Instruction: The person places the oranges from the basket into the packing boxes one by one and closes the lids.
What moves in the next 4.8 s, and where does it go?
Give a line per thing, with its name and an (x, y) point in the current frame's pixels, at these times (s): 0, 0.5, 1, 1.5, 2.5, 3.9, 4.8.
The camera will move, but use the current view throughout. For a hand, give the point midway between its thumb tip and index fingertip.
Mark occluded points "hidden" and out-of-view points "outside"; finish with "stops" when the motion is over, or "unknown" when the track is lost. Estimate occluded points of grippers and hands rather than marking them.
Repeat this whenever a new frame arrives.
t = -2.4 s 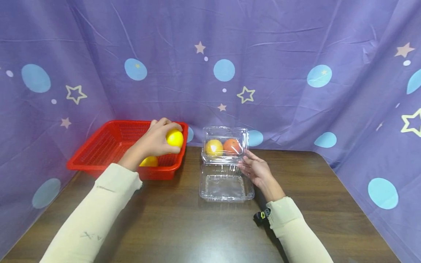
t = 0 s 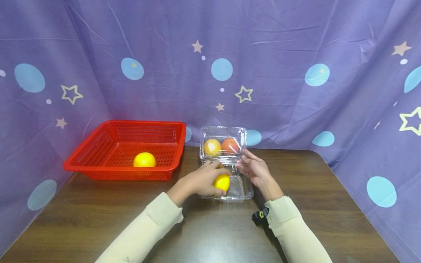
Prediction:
yellow orange: (145, 161) (145, 161) (145, 161) (145, 161) (150, 157) (196, 144) (246, 171)
left hand: (224, 184) (217, 178) (184, 155) (156, 149) (151, 160) (198, 144) (245, 171)

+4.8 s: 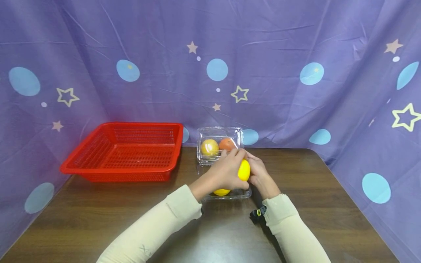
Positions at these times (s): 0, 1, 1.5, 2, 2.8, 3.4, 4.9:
yellow orange: (242, 170) (238, 178) (237, 181) (233, 182) stops
clear plastic clamshell box: (221, 162) (222, 163) (222, 164) (222, 165) (222, 165) (222, 165) (222, 174)
left hand: (242, 170) (240, 178) (239, 181) (231, 166) (196, 137) (193, 138) (197, 151)
right hand: (237, 151) (235, 152) (234, 152) (235, 152) (235, 152) (236, 153) (244, 160)

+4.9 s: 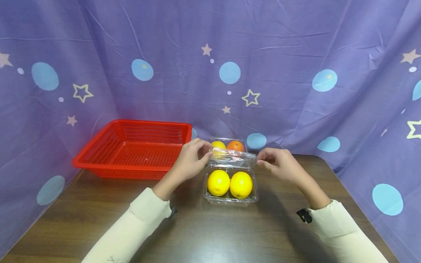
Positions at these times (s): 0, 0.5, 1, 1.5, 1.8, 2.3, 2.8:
left hand: (207, 152) (205, 172) (202, 190) (202, 198) (201, 192) stops
right hand: (253, 163) (255, 180) (252, 196) stops

